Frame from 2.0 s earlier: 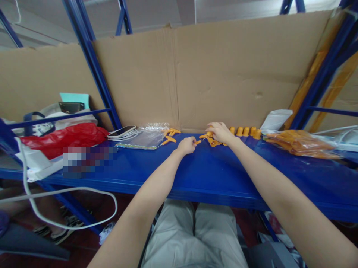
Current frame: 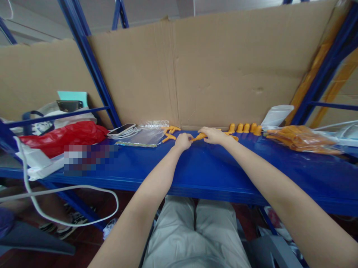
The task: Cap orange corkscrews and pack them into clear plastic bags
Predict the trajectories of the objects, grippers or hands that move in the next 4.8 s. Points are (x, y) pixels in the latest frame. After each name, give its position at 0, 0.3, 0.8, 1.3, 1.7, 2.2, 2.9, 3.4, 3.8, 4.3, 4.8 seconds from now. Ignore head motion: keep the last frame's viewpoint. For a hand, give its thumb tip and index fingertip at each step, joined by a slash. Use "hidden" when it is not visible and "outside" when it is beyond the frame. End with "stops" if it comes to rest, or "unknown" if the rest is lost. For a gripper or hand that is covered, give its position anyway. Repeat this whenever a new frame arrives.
left hand: (192, 141)/(193, 140) (187, 142)/(185, 139) (190, 141)/(190, 139) (189, 140)/(189, 134) stops
right hand: (205, 138)/(197, 133) (206, 137)/(198, 135) (208, 138)/(201, 134) (201, 135)/(204, 135) (201, 133)/(205, 132) (202, 131)/(206, 135) (203, 129)/(206, 134) (201, 129)/(206, 136) (202, 128)/(207, 137) (202, 133)/(204, 136) (220, 123)/(220, 125)

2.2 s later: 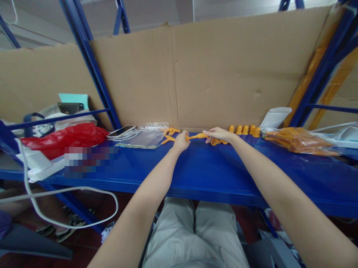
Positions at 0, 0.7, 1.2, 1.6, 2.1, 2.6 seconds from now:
right hand: (201, 132)/(205, 137) (202, 131)/(206, 135) (201, 131)/(206, 138) (201, 130)/(206, 139) (201, 135)/(204, 137) (219, 125)/(219, 127)

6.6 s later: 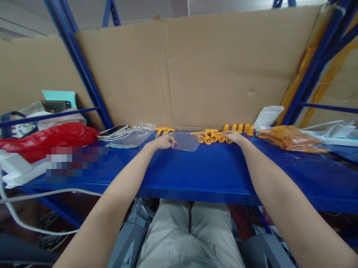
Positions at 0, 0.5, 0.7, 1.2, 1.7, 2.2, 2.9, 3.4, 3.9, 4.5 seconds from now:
orange T-handle corkscrew: hidden hidden hidden hidden hidden hidden (227, 137) (221, 119) (200, 124) (197, 123)
orange plastic cap: hidden hidden hidden hidden hidden hidden (233, 139) (230, 122) (209, 130) (209, 127)
left hand: (168, 145)/(173, 148) (169, 145)/(175, 148) (170, 145)/(175, 148) (174, 147)/(177, 146) (182, 141)/(182, 140) (180, 139)/(179, 140) (205, 144)/(192, 140) (193, 145)/(192, 145) (197, 142)/(199, 145) (190, 143)/(189, 145)
right hand: (222, 135)/(220, 135) (215, 133)/(218, 136) (214, 136)/(213, 137) (215, 134)/(216, 136) (213, 133)/(208, 134) (219, 126)/(211, 134) (224, 139)/(227, 139) (226, 124)/(228, 122) (209, 131)/(209, 130) (207, 129)/(207, 126)

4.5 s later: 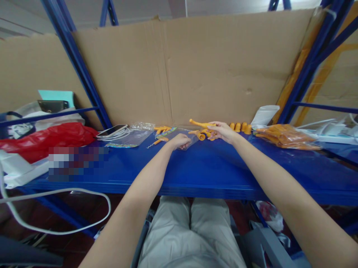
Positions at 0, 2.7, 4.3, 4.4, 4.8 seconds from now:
orange T-handle corkscrew: (196, 123) (186, 144) (182, 142) stops
orange plastic cap: (208, 126) (196, 145) (189, 145) stops
clear plastic bag: (180, 138) (187, 142) stops
left hand: (189, 142)/(188, 144) (182, 138)/(181, 140) (166, 132)/(168, 131) stops
right hand: (206, 128)/(206, 126) (192, 147)/(195, 149) (188, 149)/(187, 146) (188, 149)/(187, 145) (191, 145)/(188, 146)

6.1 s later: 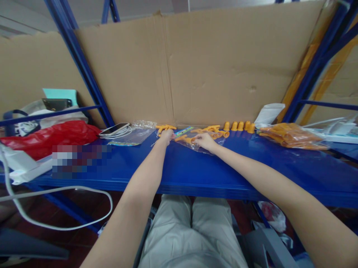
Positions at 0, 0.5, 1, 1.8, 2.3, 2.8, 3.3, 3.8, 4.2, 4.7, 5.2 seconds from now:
orange plastic cap: (190, 141) (189, 144) (188, 146) (187, 149) stops
capped orange corkscrew: hidden hidden hidden hidden (211, 131) (211, 132) (212, 131) (219, 120) (212, 135) (205, 142) (201, 141)
left hand: (172, 132)/(175, 132) (173, 131)/(176, 131) (182, 131)/(184, 131) (191, 131)/(191, 128) (193, 131)/(188, 127) (192, 132)/(187, 129) (192, 133)/(186, 129) (188, 133)/(182, 130) unknown
right hand: (194, 141)/(190, 142) (190, 144)/(187, 142) (189, 144)/(186, 143) (191, 145)/(188, 146) (215, 128)/(210, 130) (210, 136)/(211, 134) (212, 135)/(214, 135) (222, 109)/(221, 116) (212, 127)/(217, 131) (208, 140)/(206, 137) (205, 145)/(207, 144)

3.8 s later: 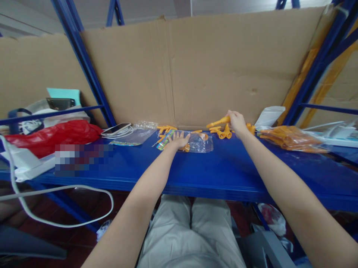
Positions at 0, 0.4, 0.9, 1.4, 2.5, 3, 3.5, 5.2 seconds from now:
clear plastic bag: (190, 143) (191, 144) (192, 146) (191, 144) (196, 147) (196, 147) (196, 147) hidden
capped orange corkscrew: (220, 122) (212, 137) (206, 144) (202, 143) (196, 143) (196, 141) (195, 141) hidden
right hand: (223, 111)/(222, 117) (213, 129)/(218, 132) (209, 141)/(207, 138) (206, 147)/(207, 145) (199, 146)/(200, 143) (200, 145)/(198, 138) (197, 146)/(197, 142) (221, 138)/(216, 134)

